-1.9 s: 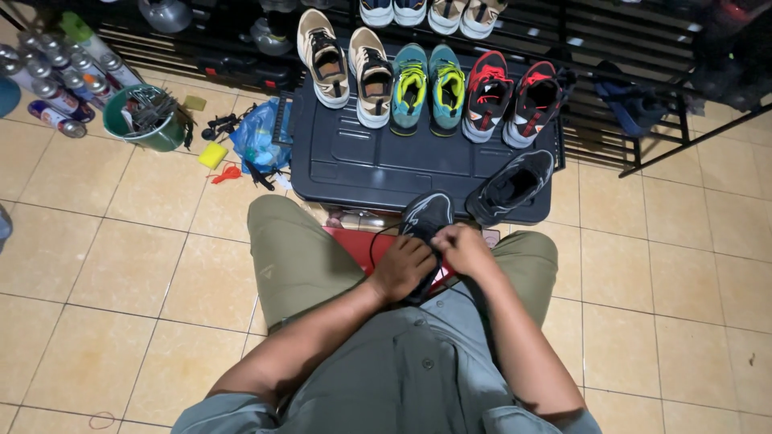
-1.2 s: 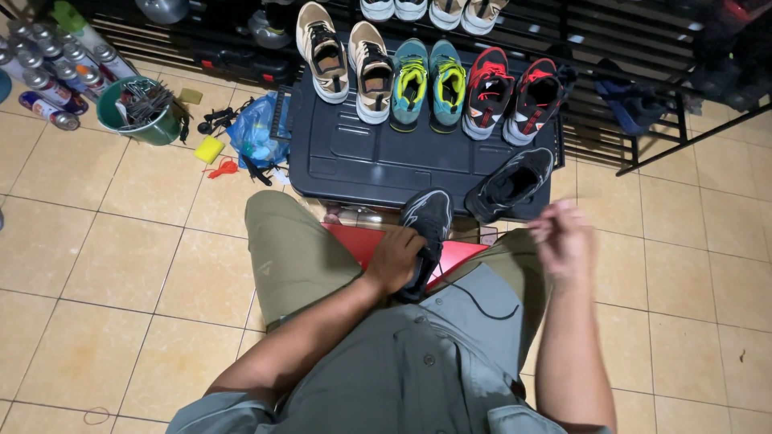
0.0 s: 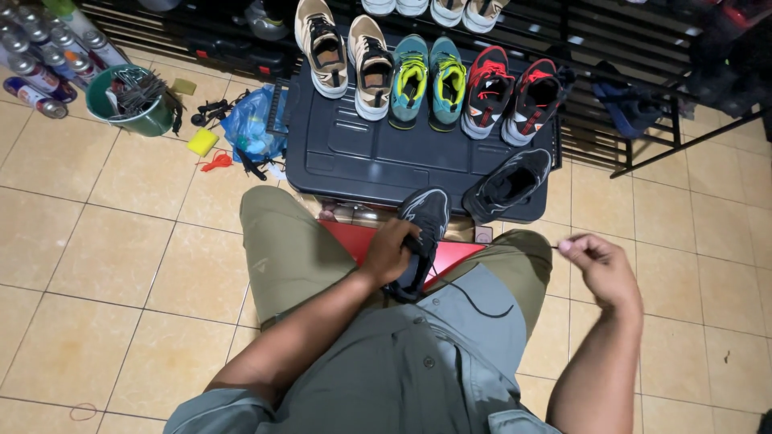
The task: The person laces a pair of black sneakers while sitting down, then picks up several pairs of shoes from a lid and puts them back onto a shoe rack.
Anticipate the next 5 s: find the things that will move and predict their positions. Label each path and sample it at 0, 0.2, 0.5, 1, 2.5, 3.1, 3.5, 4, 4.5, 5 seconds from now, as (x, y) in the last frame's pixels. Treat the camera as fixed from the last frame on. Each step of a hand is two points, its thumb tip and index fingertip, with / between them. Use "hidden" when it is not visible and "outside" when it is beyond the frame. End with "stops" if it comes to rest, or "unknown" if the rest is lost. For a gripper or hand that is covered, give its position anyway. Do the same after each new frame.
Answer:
black shoelace: (464, 263) (461, 262) (436, 244) (438, 246) (425, 236) (424, 233) (421, 211) (420, 228) (418, 234) (416, 234)
left hand: (404, 247)/(416, 235) (404, 248)/(416, 238) (410, 244)/(418, 234) (411, 244)/(417, 234) (416, 233)/(418, 225) (410, 228)/(413, 231) (414, 197)/(410, 191) (416, 256)/(406, 237) (411, 263)/(407, 239) (409, 260)/(408, 239)
right hand: (558, 245)/(563, 251) (562, 225)/(566, 239) (443, 240)/(446, 230) (443, 247)/(442, 245) (432, 239)/(431, 238) (433, 239)/(427, 234) (435, 187)/(433, 196) (423, 199)/(421, 202) (417, 230)/(419, 231) (417, 230)/(415, 224)

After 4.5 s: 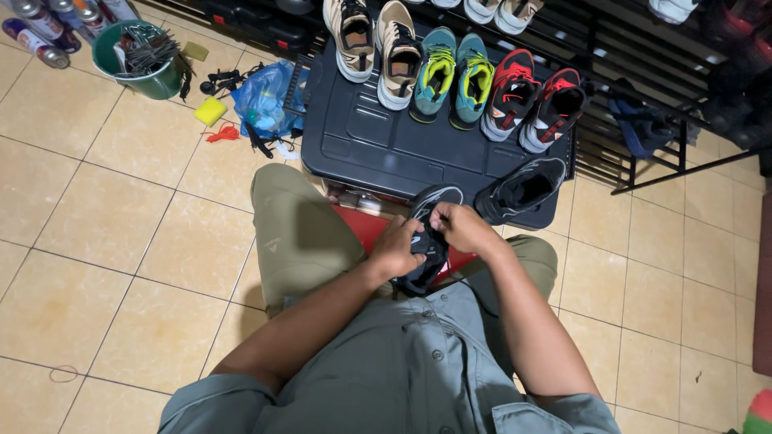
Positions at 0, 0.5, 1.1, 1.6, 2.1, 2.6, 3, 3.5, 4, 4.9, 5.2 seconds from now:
black shoelace: (432, 229) (430, 228) (429, 229) (429, 229) (426, 228) (425, 230) (466, 255) (454, 247) (465, 261) (438, 228) (457, 235)
left hand: (423, 257)/(420, 232) (421, 254)/(421, 233) (420, 253)/(421, 233) (421, 253)/(421, 233) (414, 235)/(420, 228) (412, 234)/(417, 226) (410, 266)/(427, 231) (438, 247)/(441, 251) (430, 251)/(437, 250) (375, 184)/(374, 181) (465, 220)/(468, 210)
right hand: (432, 224)/(433, 226) (431, 225)/(430, 218) (428, 235)/(422, 228) (431, 232)/(430, 231) (430, 234)/(427, 234) (423, 241)/(429, 240) (562, 202)/(564, 215) (455, 246)/(457, 225) (471, 244)/(469, 247) (515, 255)/(509, 257) (478, 239)/(473, 232)

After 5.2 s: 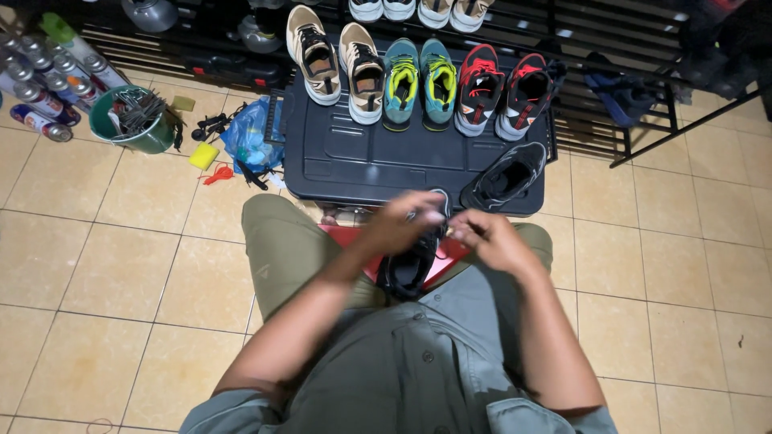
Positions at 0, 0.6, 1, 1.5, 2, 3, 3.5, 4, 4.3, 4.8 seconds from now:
black shoelace: (434, 233) (436, 237) (439, 236) (436, 250) stops
left hand: (438, 216)/(440, 206) (425, 232)/(422, 238) (435, 230)/(434, 233) (424, 249)/(418, 256) (427, 251)/(420, 260) (426, 257)/(424, 258) (424, 253)/(419, 261) stops
right hand: (455, 233)/(449, 227) (446, 245)/(443, 231) (446, 241)/(445, 232) (439, 260)/(433, 258) (439, 264)/(436, 261) (434, 258)/(434, 252) (435, 261)/(432, 250) (435, 257)/(434, 249) (434, 259)/(435, 246) (437, 264)/(438, 253)

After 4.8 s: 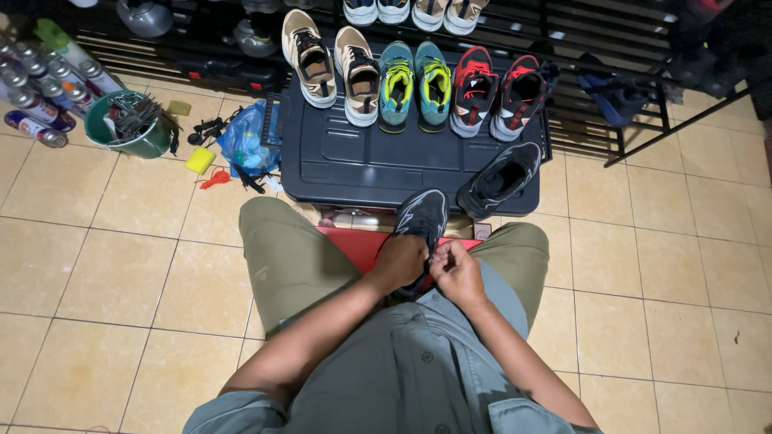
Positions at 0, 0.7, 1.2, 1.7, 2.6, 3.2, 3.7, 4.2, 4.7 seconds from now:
black shoelace: (431, 251) (434, 246) (448, 242) (422, 234) (425, 235) (414, 239) (409, 239) (410, 238) (383, 226)
left hand: (421, 252)/(422, 262) (427, 252)/(430, 234) (400, 255)/(401, 232) (406, 248)/(408, 236) (409, 245)/(411, 238) (409, 247)/(409, 236) (405, 235)/(408, 237) (405, 236)/(407, 238) (288, 196)/(293, 193)
right hand: (436, 264)/(437, 254) (440, 253)/(446, 242) (548, 245)/(558, 240) (420, 247)/(425, 244) (445, 229)/(439, 226) (417, 240)/(418, 240) (414, 242)/(416, 243) (409, 246)/(412, 245) (421, 270)/(427, 250)

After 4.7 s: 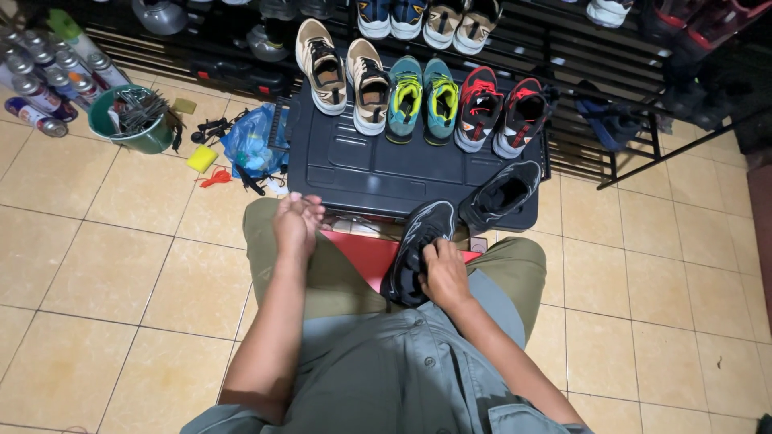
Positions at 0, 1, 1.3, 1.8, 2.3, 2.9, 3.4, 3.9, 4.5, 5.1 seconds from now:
black shoelace: (386, 233) (421, 240) (411, 232) (419, 238) (416, 230) (414, 221) (424, 226) (421, 227) (409, 236) (414, 245)
left hand: (295, 197)/(299, 195) (409, 254)/(411, 246) (404, 243)/(401, 233) (407, 246)/(403, 238) (404, 228)/(402, 223) (428, 195)/(429, 208) (422, 223)/(420, 218) (424, 220)/(425, 225) (374, 239)/(366, 240) (417, 245)/(417, 244)
right hand: (421, 279)/(429, 258) (431, 252)/(435, 251) (431, 243)/(431, 244) (427, 256)/(429, 244) (442, 230)/(436, 229) (403, 240)/(404, 231) (448, 210)/(441, 211) (421, 236)/(426, 211) (438, 250)/(437, 249) (415, 269)/(415, 269)

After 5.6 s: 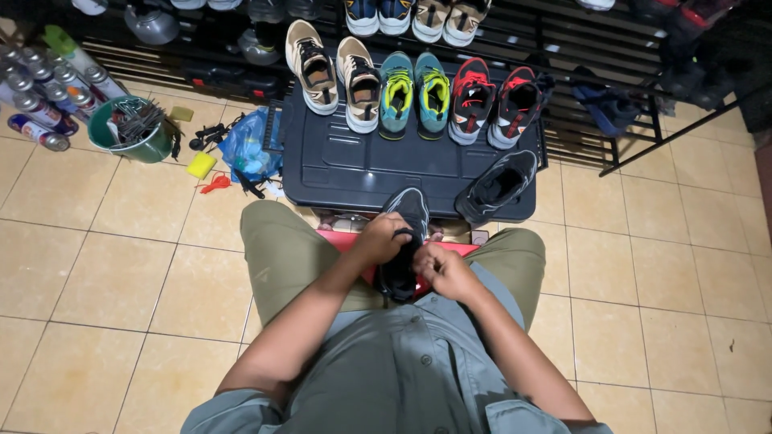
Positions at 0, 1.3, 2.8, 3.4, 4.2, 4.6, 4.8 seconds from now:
left hand: (413, 235)/(412, 234) (410, 245)/(406, 233) (405, 255)/(404, 254) (409, 254)/(407, 244) (393, 240)/(395, 234) (391, 232)/(397, 229) (403, 255)/(402, 231)
right hand: (421, 270)/(415, 262) (414, 250)/(411, 230) (421, 243)/(420, 238) stops

